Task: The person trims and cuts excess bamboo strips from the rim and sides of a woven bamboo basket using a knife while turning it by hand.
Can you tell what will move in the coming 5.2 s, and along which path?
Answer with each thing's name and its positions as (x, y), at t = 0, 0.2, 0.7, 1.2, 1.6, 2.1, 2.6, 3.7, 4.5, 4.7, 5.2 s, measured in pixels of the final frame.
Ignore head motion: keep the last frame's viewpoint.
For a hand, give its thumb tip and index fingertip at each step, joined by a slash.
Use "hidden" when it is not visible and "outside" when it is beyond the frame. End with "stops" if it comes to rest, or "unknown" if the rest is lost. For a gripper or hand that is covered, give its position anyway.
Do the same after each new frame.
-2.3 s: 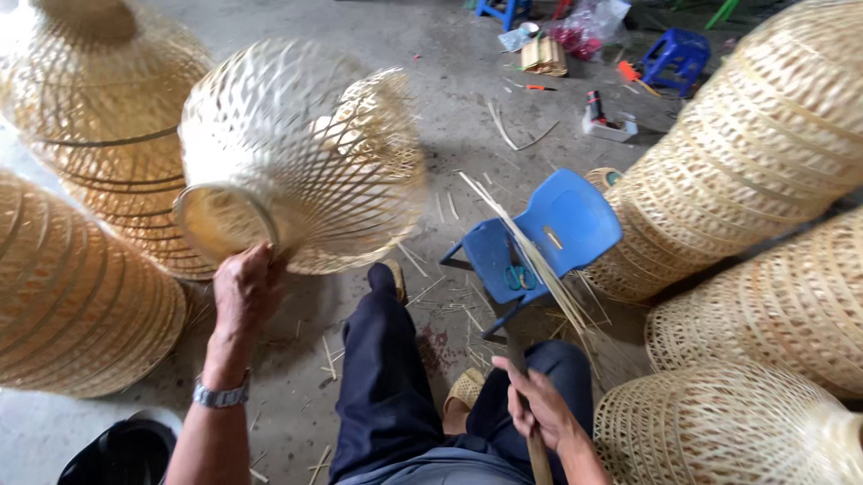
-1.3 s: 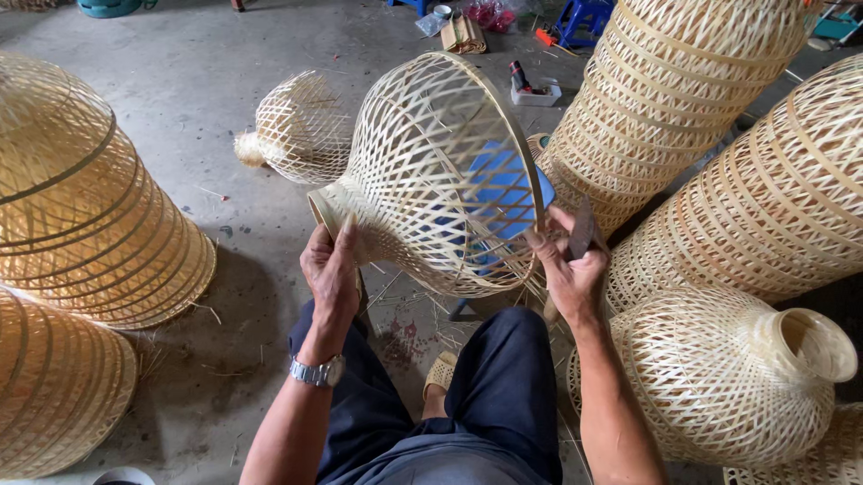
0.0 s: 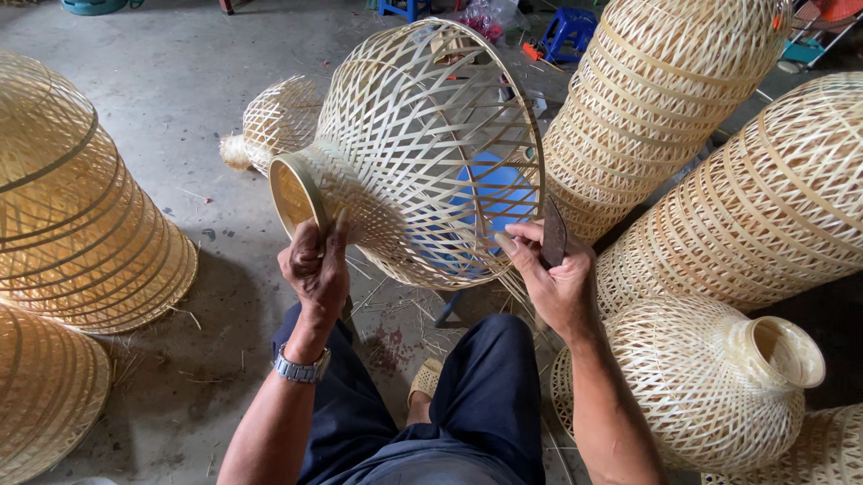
woven bamboo basket with narrow neck: (421, 162) (417, 159) (417, 155) (448, 161) (430, 190) (428, 188) (430, 181) (427, 200) stops
knife with wooden handle: (550, 256) (548, 254) (580, 230) (541, 284) (520, 299) (555, 288) (525, 253) (515, 244) (535, 244) stops
left hand: (340, 221)/(339, 226) (343, 225)/(338, 227) (351, 217)/(332, 235) (325, 132)/(319, 161) (354, 91)/(348, 119) (367, 88)/(359, 112) (350, 121)/(332, 154) (378, 172)/(357, 178) (380, 173)/(354, 174) (378, 169)/(352, 174) (385, 147)/(358, 160)
right hand: (509, 243)/(511, 232) (504, 243)/(508, 232) (559, 203)/(559, 188) (519, 259)/(511, 246) (498, 277)/(494, 280) (524, 261)/(528, 261) (493, 232)/(495, 226) (496, 232)/(500, 230) (508, 237)/(501, 238) (504, 241)/(499, 240) (505, 248)/(504, 253)

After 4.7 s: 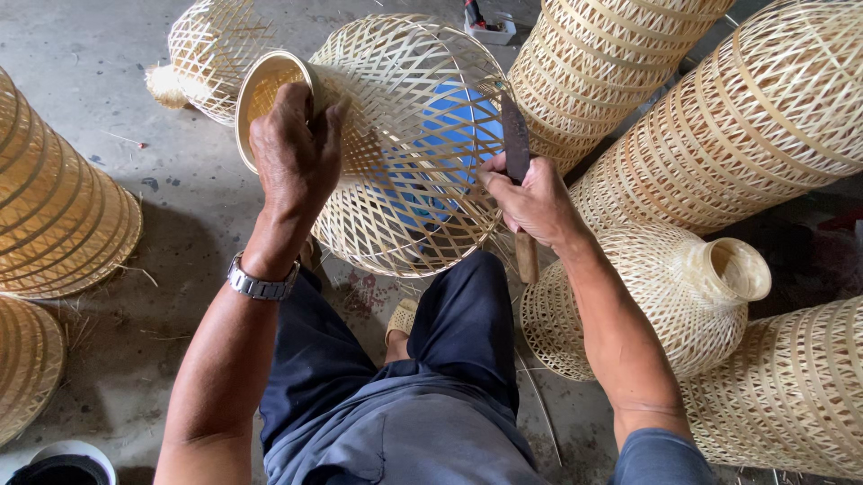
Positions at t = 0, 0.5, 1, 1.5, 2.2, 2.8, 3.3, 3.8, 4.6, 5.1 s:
woven bamboo basket with narrow neck: (391, 141) (395, 140) (405, 222) (405, 261) (369, 253) (372, 290) (373, 292) (365, 294) (376, 287) (376, 288)
knife with wooden handle: (519, 182) (517, 188) (521, 275) (457, 291) (405, 206) (415, 256) (418, 263) (420, 261) (441, 262) (479, 280)
left hand: (342, 103)/(312, 109) (348, 75)/(318, 92) (421, 88)/(403, 83) (454, 161)/(429, 159) (319, 311)/(325, 270) (329, 308)/(325, 268) (336, 314)/(339, 273) (331, 311)/(328, 271) (336, 309)/(335, 263) (336, 312)/(340, 259)
right hand: (485, 180)/(479, 180) (486, 188)/(485, 193) (475, 284)/(466, 251) (444, 317)/(449, 300) (378, 227)/(395, 235) (371, 279)/(394, 284) (372, 289)/(396, 293) (376, 296)/(397, 294) (394, 288)/(391, 275) (430, 301)/(433, 285)

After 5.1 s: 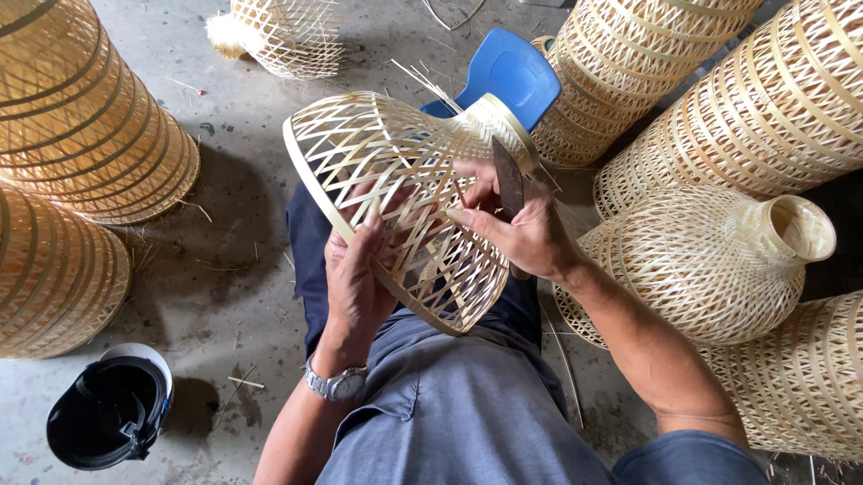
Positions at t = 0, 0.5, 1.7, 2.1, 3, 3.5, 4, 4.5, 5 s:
woven bamboo basket with narrow neck: (411, 202) (413, 196) (416, 195) (416, 196) (434, 193) (441, 191) (435, 192) (427, 192) (417, 195)
knife with wooden handle: (511, 199) (491, 241) (509, 218) (501, 184) (512, 238) (496, 236) (490, 236) (586, 163) (568, 168)
left hand: (373, 218)/(379, 176) (395, 231)/(390, 180) (394, 227)/(395, 177) (391, 229)/(390, 174) (387, 234)/(390, 175) (388, 234)/(390, 177) (386, 233)/(385, 174) (380, 237)/(376, 176) (349, 237)/(352, 180)
right hand: (461, 218)/(465, 203) (468, 220)/(455, 192) (452, 227)/(437, 214) (469, 196)/(465, 146) (492, 259)/(476, 180) (485, 247)/(453, 223) (473, 250)/(448, 206) (548, 161)/(540, 115) (534, 166)/(546, 165)

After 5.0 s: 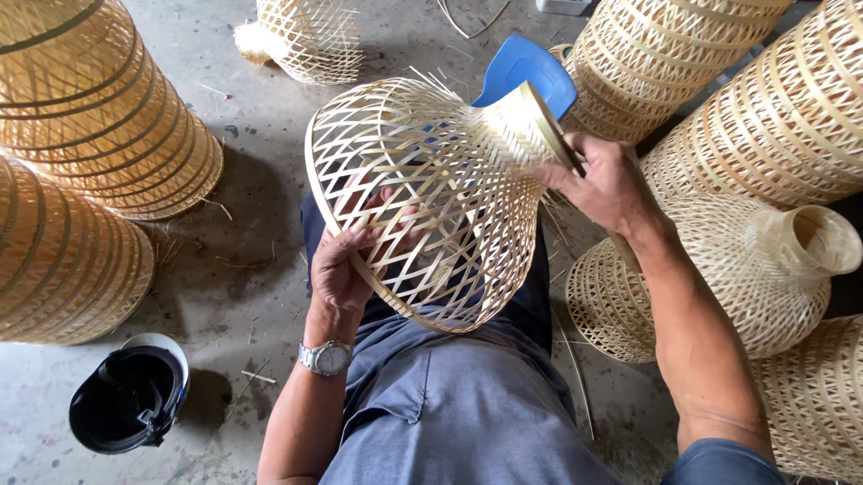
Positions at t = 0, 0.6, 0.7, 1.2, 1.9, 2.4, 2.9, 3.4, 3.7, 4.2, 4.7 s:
woven bamboo basket with narrow neck: (431, 195) (452, 172) (454, 174) (484, 172) (499, 154) (479, 136) (466, 133) (453, 142) (450, 142) (449, 147) (456, 147)
knife with wooden handle: (583, 172) (602, 159) (603, 159) (604, 142) (603, 115) (634, 114) (635, 152) (623, 175) (621, 179) (622, 182) (626, 186)
left hand: (365, 234)/(369, 179) (396, 227)/(332, 175) (395, 228)/(330, 177) (396, 214)/(361, 171) (391, 213)/(396, 187) (399, 224)/(400, 200) (372, 214)/(377, 200) (365, 205)/(362, 196) (367, 206)/(362, 198) (362, 206)/(361, 196) (336, 201)/(361, 188)
right hand: (548, 169)/(561, 169) (555, 148)/(569, 142) (557, 147)/(570, 144) (564, 131)/(581, 132) (572, 106)/(590, 112) (582, 101)/(597, 102) (586, 131)/(607, 139) (575, 148)/(597, 150) (573, 155)/(590, 158) (573, 157)/(589, 155) (580, 162)/(593, 159)

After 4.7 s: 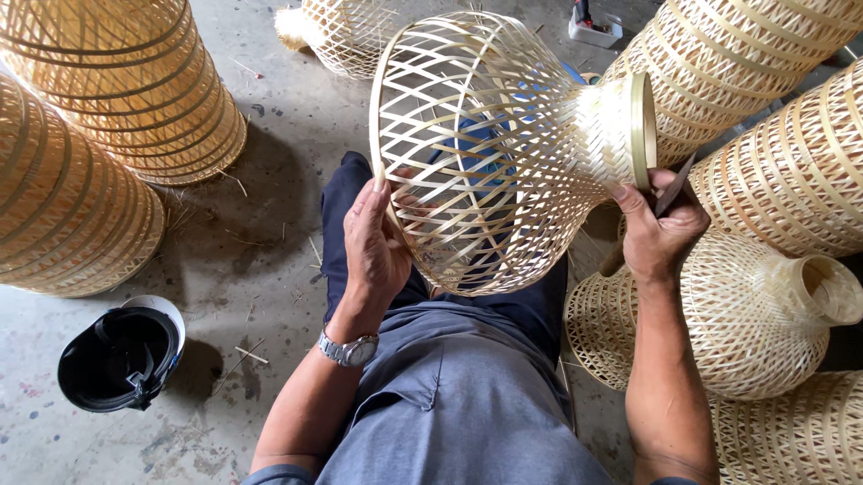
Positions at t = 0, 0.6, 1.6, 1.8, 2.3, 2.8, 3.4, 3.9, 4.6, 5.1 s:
woven bamboo basket with narrow neck: (499, 151) (495, 159) (504, 147) (502, 154) (495, 167) (500, 165) (503, 160) (525, 150) (516, 164) (515, 163)
knife with wooden handle: (657, 212) (650, 222) (636, 240) (632, 240) (623, 245) (629, 247) (622, 245) (606, 264) (591, 283) (595, 286)
left hand: (377, 186)/(402, 177) (401, 199)/(414, 183) (388, 211)/(399, 190) (396, 201)/(404, 186) (390, 197)/(394, 179) (393, 200)/(397, 175) (456, 219)/(394, 153) (453, 187)/(397, 104) (433, 191)/(388, 106) (429, 194)/(384, 116)
right hand: (615, 182)/(627, 182) (608, 197)/(615, 202) (604, 214)/(602, 215) (601, 217)/(603, 232) (593, 225)/(588, 232) (601, 220)/(608, 245) (592, 217)/(605, 252) (581, 240)/(598, 250) (562, 260)/(587, 278) (564, 263)/(588, 276)

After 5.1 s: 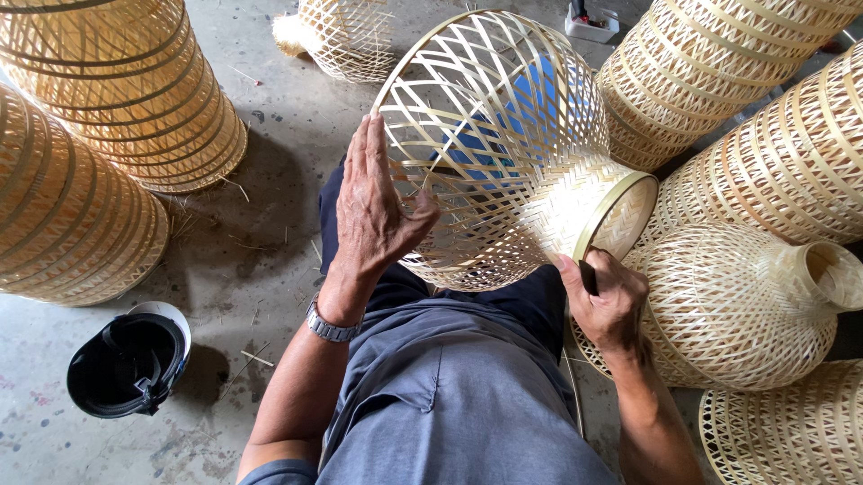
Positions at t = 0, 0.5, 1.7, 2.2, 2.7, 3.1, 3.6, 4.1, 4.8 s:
woven bamboo basket with narrow neck: (504, 159) (503, 161) (486, 177) (491, 176) (498, 180) stops
knife with wooden handle: (589, 279) (586, 286) (592, 292) (606, 285) (604, 281) (607, 276) (609, 272) (628, 271) (636, 272)
left hand: (420, 192)/(372, 117) (446, 180)/(364, 103) (437, 207)/(340, 151) (402, 179)/(324, 136) (416, 172)/(381, 133) (419, 169)/(385, 130) (418, 171)/(388, 134) (398, 196)/(406, 168) (386, 196)/(401, 166)
right hand: (557, 257)/(581, 269) (561, 260)/(588, 281) (552, 269)/(572, 293) (568, 263)/(585, 290) (567, 259)/(588, 285) (567, 253)/(590, 282) (567, 251)/(579, 268) (583, 254)/(588, 264) (591, 252)/(592, 247)

